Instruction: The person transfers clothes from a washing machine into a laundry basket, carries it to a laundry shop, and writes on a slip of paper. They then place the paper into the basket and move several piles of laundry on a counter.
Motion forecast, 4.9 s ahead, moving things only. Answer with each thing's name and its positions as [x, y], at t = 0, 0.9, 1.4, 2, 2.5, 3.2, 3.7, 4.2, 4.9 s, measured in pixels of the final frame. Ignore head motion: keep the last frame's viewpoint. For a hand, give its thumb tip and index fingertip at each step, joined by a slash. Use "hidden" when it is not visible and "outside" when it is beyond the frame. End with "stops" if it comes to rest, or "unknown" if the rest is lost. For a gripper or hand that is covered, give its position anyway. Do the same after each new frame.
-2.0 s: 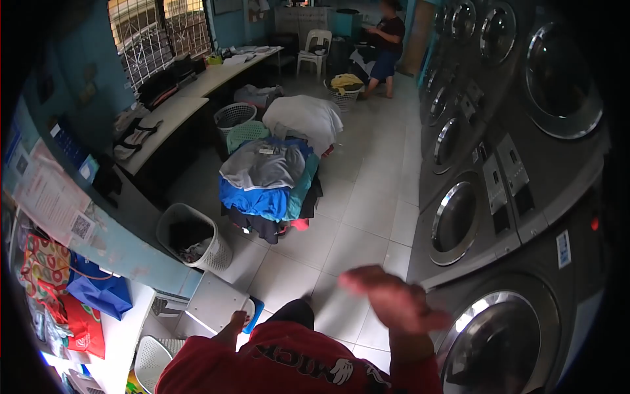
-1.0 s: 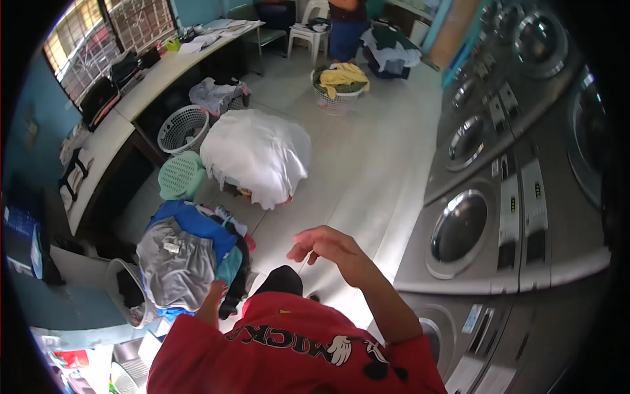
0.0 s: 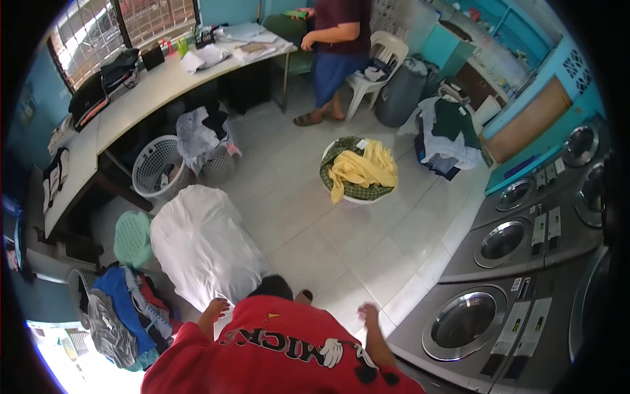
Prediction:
left hand: [226, 302]/[227, 300] [209, 169]/[208, 170] [203, 132]/[201, 133] [172, 85]/[171, 84] [165, 88]/[159, 87] [165, 88]/[158, 89] unknown
right hand: [366, 306]/[364, 304] [310, 139]/[308, 141] [254, 66]/[251, 67] [214, 45]/[211, 47] [200, 25]/[199, 26] [204, 38]/[205, 39] [203, 38]/[203, 38] [203, 38]/[204, 38] [201, 28]/[203, 29]

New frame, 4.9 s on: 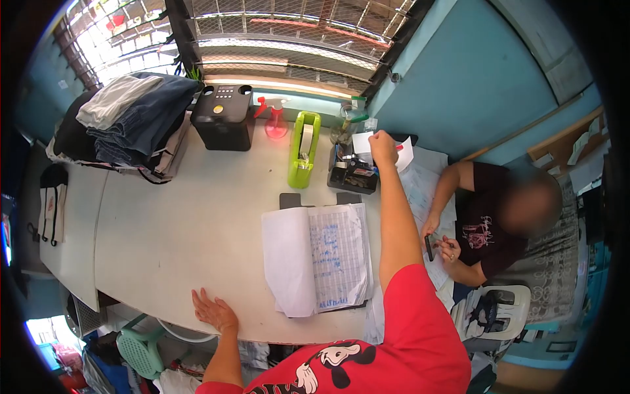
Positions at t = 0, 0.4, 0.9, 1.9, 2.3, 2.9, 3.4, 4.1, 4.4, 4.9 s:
small white paper slip: [362, 143] [287, 279] outside outside outside outside [265, 378] [203, 292] [204, 284] [208, 287]
small white paper slip: hidden hidden hidden hidden hidden outside [321, 310] [382, 140] [369, 140] [345, 167]
left hand: [215, 301]/[201, 291] [215, 310]/[203, 301] outside outside outside outside [251, 376]/[256, 371] [206, 289]/[202, 293] [201, 289]/[200, 290] [204, 291]/[198, 289]
right hand: [371, 139]/[375, 140] [314, 277]/[313, 274] outside outside outside outside [274, 378]/[268, 373] [385, 141]/[382, 136] [368, 141]/[366, 141] [364, 132]/[368, 129]

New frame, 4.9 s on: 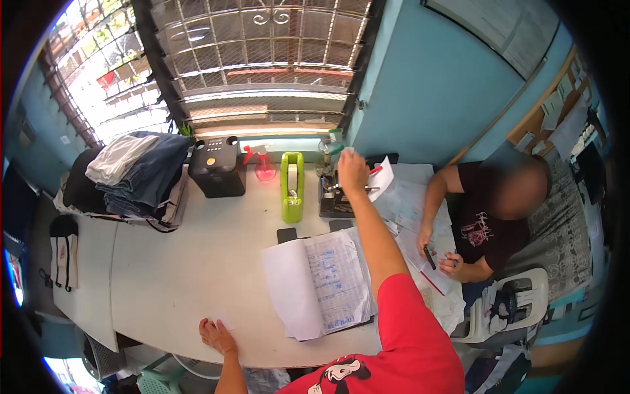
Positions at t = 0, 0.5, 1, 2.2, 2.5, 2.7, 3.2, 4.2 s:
small white paper slip: [222, 320] [215, 322] [218, 326] [219, 340] stops
small white paper slip: [329, 196] [302, 234] [268, 281] [352, 175] [344, 177] stops
green marker pen: hidden [338, 144] [284, 308] hidden hidden hidden [235, 351] [232, 344]
green marker cap: hidden hidden hidden hidden hidden hidden [226, 362] [232, 378]
left hand: [218, 324]/[212, 323] [213, 323]/[210, 322] [216, 327]/[216, 329] [215, 341]/[211, 340] [214, 340]/[209, 339] [216, 339]/[204, 336] [232, 371]/[206, 361] [241, 382]/[230, 379]
right hand: [341, 161]/[344, 158] [345, 136]/[349, 132] [257, 267]/[255, 265] [361, 165]/[362, 161] [348, 164]/[353, 158] [332, 152]/[343, 141] [239, 329]/[241, 336] [218, 343]/[218, 335]

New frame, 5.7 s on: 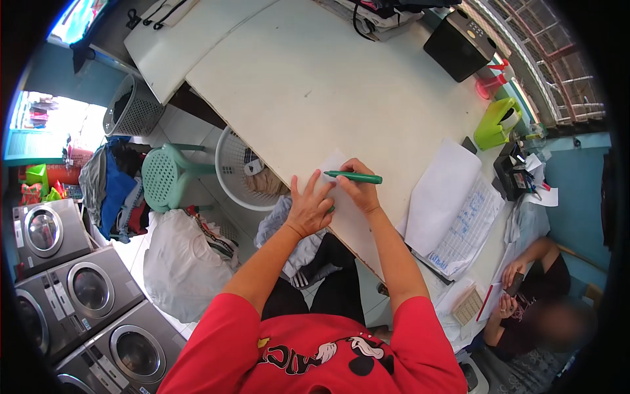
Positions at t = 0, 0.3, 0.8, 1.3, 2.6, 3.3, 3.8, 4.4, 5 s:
green marker pen: [354, 176] [353, 177] [354, 174] [355, 173] [364, 164] [362, 164] [365, 165] stops
right hand: [342, 178]/[346, 175] [340, 179]/[344, 174] [342, 176]/[346, 172] [344, 175]/[347, 172] [351, 164]/[355, 161] [349, 164]/[353, 161] [351, 164]/[355, 163] stops

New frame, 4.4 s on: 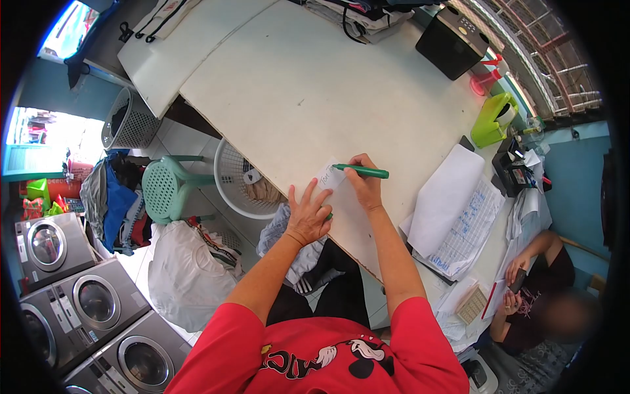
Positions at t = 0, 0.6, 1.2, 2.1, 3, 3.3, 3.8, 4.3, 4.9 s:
small white paper slip: [330, 173] [330, 173] [331, 177] [327, 177] [331, 175] [328, 175] [325, 174] [323, 179] [292, 191]
green marker pen: [361, 169] [365, 169] [361, 226] [362, 211] [432, 181] [558, 154] [540, 133] hidden hidden
green marker cap: [329, 217] [329, 217] [326, 209] [347, 213] [410, 180] [550, 143] hidden hidden hidden
right hand: [348, 169]/[352, 168] [350, 169]/[355, 167] [353, 221]/[353, 216] [351, 210]/[354, 206] [420, 176]/[416, 175] [552, 143]/[550, 140] [543, 139]/[552, 139] [496, 125]/[491, 130] [497, 136]/[491, 138]

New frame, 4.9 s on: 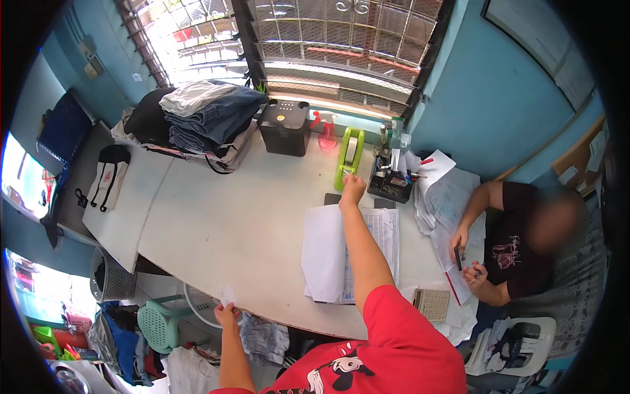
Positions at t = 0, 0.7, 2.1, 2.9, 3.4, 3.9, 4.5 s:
small white paper slip: [228, 296] [225, 299] outside outside outside hidden [84, 389]
left hand: [232, 304]/[223, 303] [230, 304]/[226, 303] outside outside outside unknown
right hand: [349, 173]/[347, 178] [352, 187]/[353, 191] outside outside unknown

